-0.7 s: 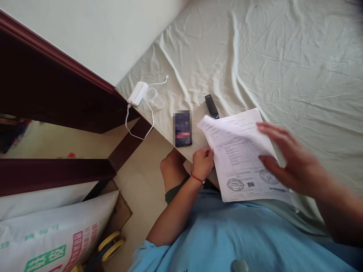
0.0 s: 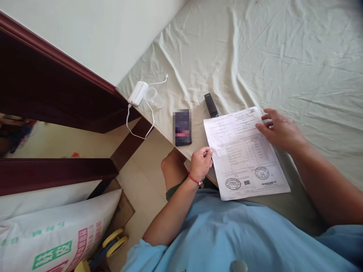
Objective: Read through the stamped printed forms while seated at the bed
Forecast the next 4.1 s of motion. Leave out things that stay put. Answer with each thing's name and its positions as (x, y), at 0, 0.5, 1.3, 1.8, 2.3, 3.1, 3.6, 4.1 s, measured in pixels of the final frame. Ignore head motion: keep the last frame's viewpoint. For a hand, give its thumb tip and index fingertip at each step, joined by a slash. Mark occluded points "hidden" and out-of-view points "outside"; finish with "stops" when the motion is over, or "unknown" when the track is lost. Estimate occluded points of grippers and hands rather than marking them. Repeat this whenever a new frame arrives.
right hand: (255, 125)/(260, 111) (254, 125)/(257, 131) (262, 118)/(259, 123) (263, 119)/(261, 124) (262, 119)/(261, 125) stops

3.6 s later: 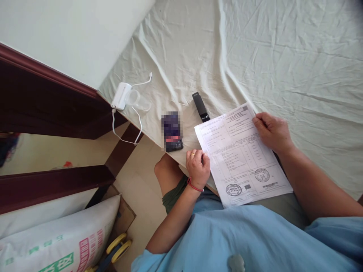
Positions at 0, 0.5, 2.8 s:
left hand: (203, 153)/(205, 160) (203, 153)/(205, 160) (199, 141)/(200, 148)

